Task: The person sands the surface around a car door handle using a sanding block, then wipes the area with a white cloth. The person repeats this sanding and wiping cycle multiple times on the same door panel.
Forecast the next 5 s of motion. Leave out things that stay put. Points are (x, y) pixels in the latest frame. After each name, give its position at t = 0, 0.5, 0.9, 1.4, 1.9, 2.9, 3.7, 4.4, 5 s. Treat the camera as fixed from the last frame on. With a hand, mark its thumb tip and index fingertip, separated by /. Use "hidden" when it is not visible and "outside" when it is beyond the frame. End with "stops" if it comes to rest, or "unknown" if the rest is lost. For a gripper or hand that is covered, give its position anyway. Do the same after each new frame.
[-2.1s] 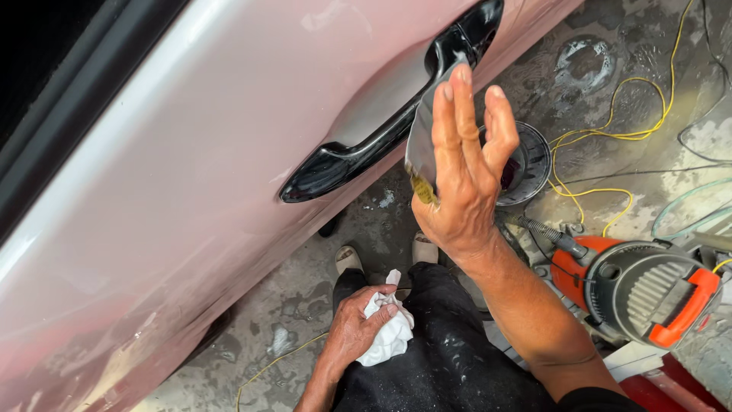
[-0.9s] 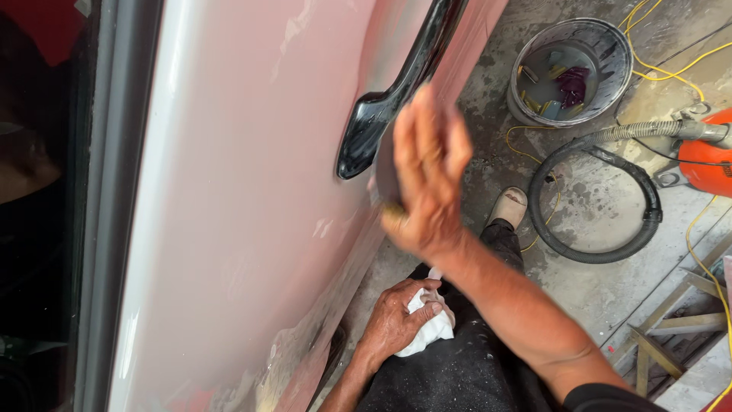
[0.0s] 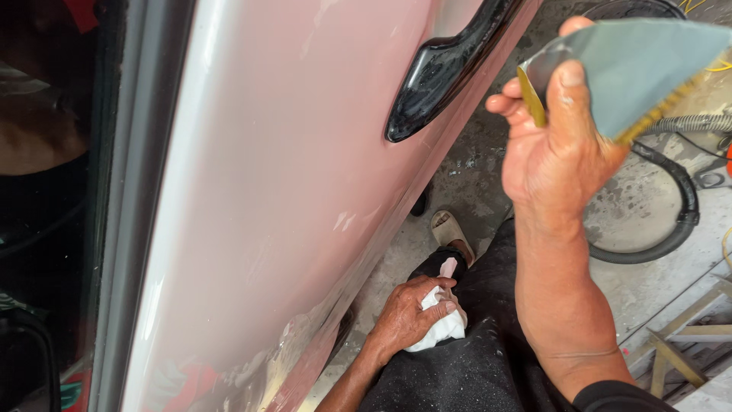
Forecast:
folded grey and yellow sandpaper: (629, 74) (520, 144) (552, 124) (536, 161) (535, 165) (581, 100) (631, 45) outside outside
white cloth: (439, 317) (437, 317) (439, 315) (438, 315) (437, 319) (438, 320) (442, 313) (458, 309) (476, 301)
left hand: (454, 306)/(453, 283) (451, 309)/(450, 285) (452, 307)/(450, 285) (453, 308)/(452, 286) (450, 312)/(450, 290) (450, 311)/(452, 290) (454, 302)/(457, 281) (473, 298)/(473, 278) (493, 291)/(491, 270)
right hand: (571, 78)/(583, 37) (459, 123)/(484, 110) (473, 112)/(504, 109) (442, 136)/(485, 142) (450, 140)/(494, 145) (502, 68)/(553, 69) (554, 9)/outside outside outside

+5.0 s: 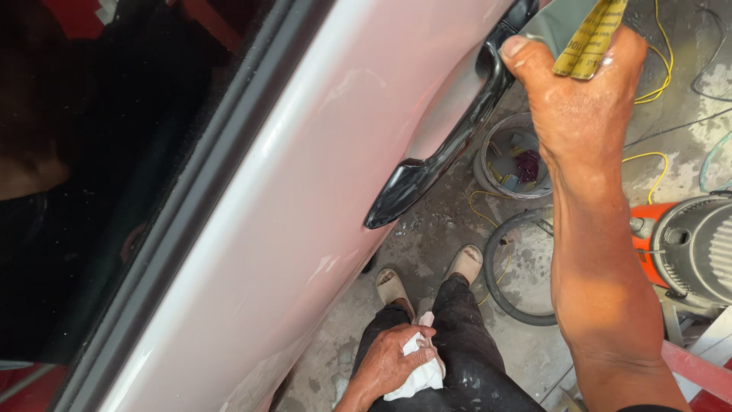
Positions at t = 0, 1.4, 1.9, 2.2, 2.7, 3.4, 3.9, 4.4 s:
folded grey and yellow sandpaper: (575, 29) outside outside outside (609, 8) (567, 43) (524, 48) (536, 68)
white cloth: (417, 364) (416, 356) (414, 355) (412, 356) (416, 354) (433, 347) (445, 345) (442, 346)
left hand: (433, 354)/(432, 333) (431, 348)/(432, 328) (428, 344)/(430, 325) (426, 345)/(428, 326) (427, 343)/(429, 324) (449, 332)/(440, 316) (459, 328)/(448, 316) (457, 331)/(445, 316)
right hand: (526, 52)/(581, 29) (563, 19)/(587, 14) outside (576, 3)/outside outside (505, 56)/(506, 64) (476, 54)/(478, 73) (489, 65)/(491, 77)

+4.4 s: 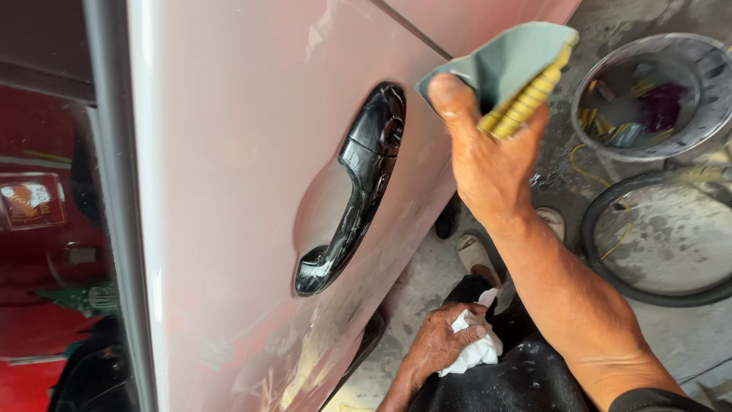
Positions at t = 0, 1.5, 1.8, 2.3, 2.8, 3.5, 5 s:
folded grey and yellow sandpaper: (511, 76) (412, 201) (422, 222) (399, 246) (407, 231) (501, 155) (513, 171)
white cloth: (472, 341) (456, 373) (458, 373) (480, 315) (460, 378) (473, 354) (477, 347)
left hand: (487, 331)/(483, 310) (464, 349)/(462, 346) (473, 349)/(473, 338) (474, 346)/(483, 322) (475, 353)/(476, 333) (490, 344)/(485, 325) (490, 334)/(488, 321)
right hand: (437, 92)/(457, 93) (399, 191)/(412, 130) (399, 225)/(414, 165) (379, 261)/(393, 190) (392, 250)/(400, 177) (441, 162)/(447, 141) (417, 168)/(455, 150)

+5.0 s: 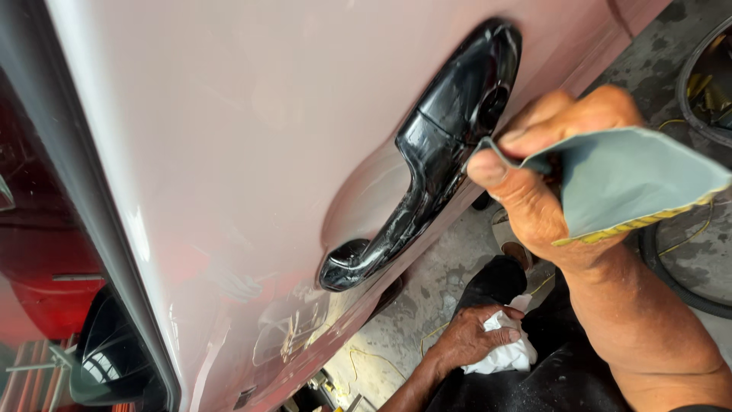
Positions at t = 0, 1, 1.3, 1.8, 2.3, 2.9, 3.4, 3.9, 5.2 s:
folded grey and yellow sandpaper: (623, 181) (552, 205) (517, 244) (552, 218) (462, 287) (550, 219) (535, 222) (535, 231) (584, 209)
white cloth: (502, 343) (477, 341) (463, 340) (460, 342) (455, 342) (453, 342) (457, 342) (460, 341) (478, 342)
left hand: (521, 335)/(519, 317) (497, 335)/(500, 315) (481, 337)/(484, 318) (475, 340)/(481, 322) (471, 339)/(477, 319) (469, 339)/(474, 323) (471, 340)/(477, 323) (476, 339)/(482, 322) (491, 339)/(502, 324)
right hand: (479, 157)/(537, 138) (447, 197)/(468, 191) (450, 200)/(465, 200) (439, 213)/(460, 214) (394, 247)/(419, 256) (449, 202)/(478, 200) (460, 197)/(547, 190) (473, 191)/(576, 177) (521, 213)/(582, 224)

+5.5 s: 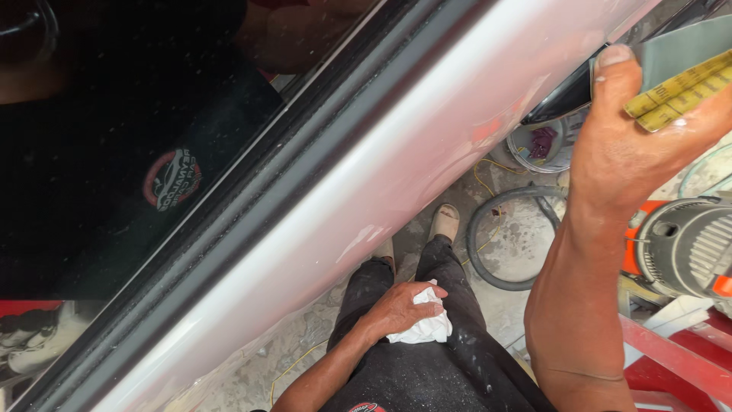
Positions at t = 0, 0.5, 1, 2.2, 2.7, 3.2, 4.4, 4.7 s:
folded grey and yellow sandpaper: (677, 73) (652, 95) (694, 76) outside hidden hidden outside outside
right hand: (599, 96)/(691, 87) (601, 92)/(662, 68) (605, 73)/(652, 76) outside unknown

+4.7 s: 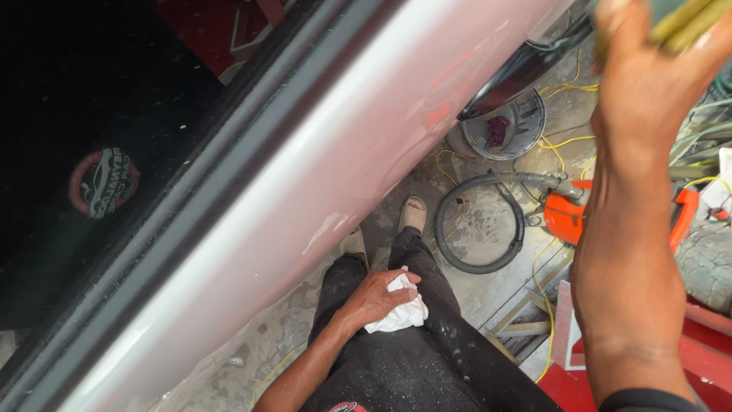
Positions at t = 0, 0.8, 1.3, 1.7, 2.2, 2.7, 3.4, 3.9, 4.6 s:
folded grey and yellow sandpaper: (682, 21) (540, 122) (541, 134) (445, 187) (427, 185) (456, 130) (493, 99) (542, 133) (566, 235)
white cloth: (399, 306) (347, 320) (347, 321) (325, 337) (306, 351) (302, 345) (348, 324) (482, 239) (489, 186)
pale pink car door with black handle: (292, 183) (292, 183) (292, 183) (292, 183) (292, 183) (292, 183) (292, 183) (292, 183) (261, 164)
left hand: (416, 293)/(417, 282) (362, 306)/(361, 296) (363, 310)/(361, 301) (348, 315)/(347, 306) (337, 312)/(341, 307) (319, 320)/(313, 322) (367, 303)/(361, 294) (489, 253)/(478, 198) (522, 148)/(492, 41)
right hand: (627, 12)/outside (494, 103)/(514, 106) (501, 107)/(524, 110) (428, 149)/(425, 146) (412, 176)/(454, 130) (438, 135)/(474, 93) (486, 104)/(512, 55) (532, 136)/(528, 119) (557, 229)/(561, 214)

